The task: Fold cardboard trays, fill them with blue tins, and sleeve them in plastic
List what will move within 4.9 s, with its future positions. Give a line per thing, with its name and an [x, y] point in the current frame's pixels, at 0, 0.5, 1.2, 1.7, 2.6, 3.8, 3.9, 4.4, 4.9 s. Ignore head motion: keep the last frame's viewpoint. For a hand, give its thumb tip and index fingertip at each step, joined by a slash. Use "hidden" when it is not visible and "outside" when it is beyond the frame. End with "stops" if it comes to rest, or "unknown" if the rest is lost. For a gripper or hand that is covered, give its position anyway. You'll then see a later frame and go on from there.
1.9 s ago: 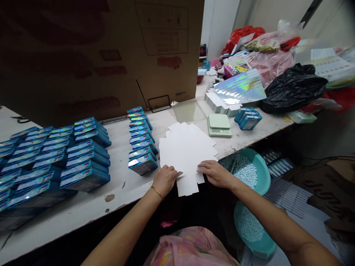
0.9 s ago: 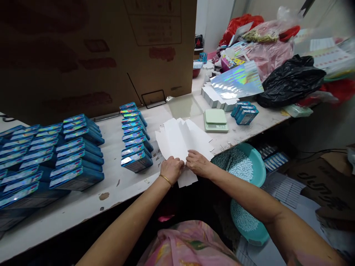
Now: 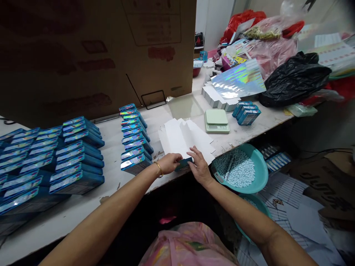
white and blue cardboard tray: [179, 143] [178, 143] [178, 148] [184, 159] [182, 186] [182, 194] [182, 195] [177, 198] [177, 154]
left hand: [179, 165]/[183, 163] [187, 171]/[184, 169] [169, 141]/[166, 135] [167, 151]/[170, 141] [173, 153]/[172, 155] [169, 151]/[171, 159] [168, 150]/[171, 158] [173, 163]/[172, 164] [180, 177]/[180, 163]
right hand: [191, 162]/[187, 153] [190, 166]/[184, 164] [188, 129]/[189, 122] [193, 138]/[189, 139] [181, 153]/[180, 154] [185, 152]/[186, 160] [184, 152]/[185, 160] [179, 168]/[177, 165] [199, 146]/[199, 144]

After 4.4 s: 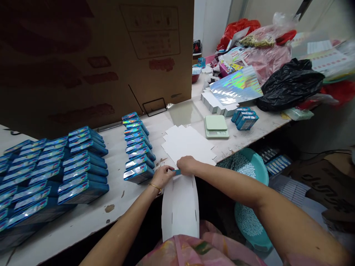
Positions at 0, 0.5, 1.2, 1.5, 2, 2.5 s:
white and blue cardboard tray: [180, 205] [179, 160] [181, 158] [181, 157] [183, 165] [184, 165]
left hand: [175, 170]/[174, 171] [183, 184]/[182, 171] [180, 173]/[175, 173] [180, 166]/[174, 159] [176, 157]/[175, 160] [171, 162]/[175, 161]
right hand: [181, 175]/[179, 172] [200, 152]/[199, 150] [191, 170]/[192, 168] [189, 148]/[186, 145] [191, 156]/[189, 152] [191, 151]/[189, 148]

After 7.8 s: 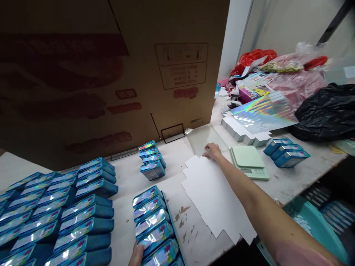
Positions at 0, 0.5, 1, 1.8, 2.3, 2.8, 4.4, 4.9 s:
white and blue cardboard tray: [168, 229] outside outside stops
bunch of blue tins: [150, 209] [148, 229] [146, 259] stops
bunch of blue tins: [161, 251] outside outside stops
clear plastic sleeve: [205, 140] [205, 140] [203, 141] outside outside [145, 229] [139, 203] [146, 199]
right hand: [202, 152]/[204, 149] [203, 155]/[204, 148] [199, 144]/[199, 149] outside outside [189, 214]/[190, 211] [163, 207]/[161, 212] [170, 225]/[168, 224]

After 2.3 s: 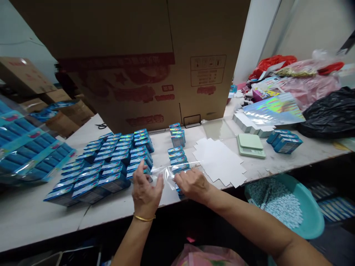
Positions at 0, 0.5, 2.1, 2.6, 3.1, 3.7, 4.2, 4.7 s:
clear plastic sleeve: [173, 173] [178, 153] [169, 155] [173, 153] [174, 151] [171, 152] [173, 153] [174, 153]
left hand: [161, 174]/[153, 165] [161, 157]/[162, 153] [161, 166]/[164, 166] [165, 172]/[163, 169] [165, 168]/[167, 169] [164, 171]/[166, 174] [165, 177]/[164, 176] [166, 178]/[165, 179]
right hand: [179, 178]/[181, 180] [201, 152]/[202, 155] [184, 159]/[182, 162] [187, 169]/[186, 169] [186, 164]/[187, 168] [187, 170]/[186, 170] [189, 172]/[188, 170] [189, 173]/[188, 168]

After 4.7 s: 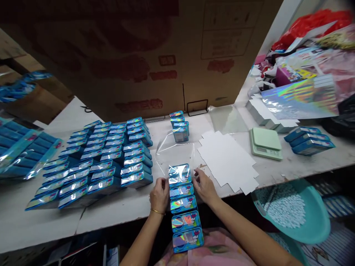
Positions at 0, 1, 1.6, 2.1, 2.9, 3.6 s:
white and blue cardboard tray: [185, 211] [185, 211] [185, 211] [185, 211] [170, 200] [170, 201]
bunch of blue tins: [186, 222] [186, 222] [186, 222] [186, 222] [153, 200] [156, 199]
clear plastic sleeve: [176, 152] [175, 155] [181, 176] [187, 211] [165, 209] [162, 202]
left hand: [167, 181]/[167, 182] [166, 184]/[168, 187] [169, 209]/[171, 213] [173, 247]/[176, 244] [135, 197]/[137, 195] [146, 214]/[150, 209]
right hand: [194, 178]/[193, 171] [192, 176]/[191, 170] [201, 199]/[203, 202] [206, 236]/[210, 241] [154, 232]/[157, 239] [191, 170]/[194, 169]

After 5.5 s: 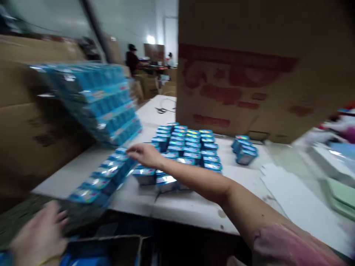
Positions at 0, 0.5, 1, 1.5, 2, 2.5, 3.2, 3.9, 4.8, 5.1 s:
white and blue cardboard tray: [108, 183] [142, 197] [178, 212] [219, 228] stops
bunch of blue tins: [116, 163] hidden hidden hidden [155, 176] stops
bunch of blue tins: [94, 187] hidden hidden hidden [155, 205] stops
clear plastic sleeve: [106, 178] [145, 193] [184, 209] [222, 224] stops
white cardboard tray blank: hidden [301, 199] [309, 202] [318, 225] [258, 209] [265, 211] [266, 211] [264, 205] [259, 202] [263, 201]
right hand: [132, 156]/[130, 157] [303, 228]/[307, 211] [306, 226]/[308, 221] [317, 262]/[304, 243] outside/[260, 242] [280, 262]/[266, 251] [289, 236]/[282, 232] [286, 236]/[277, 234] [287, 256]/[278, 233] [288, 238]/[278, 228]

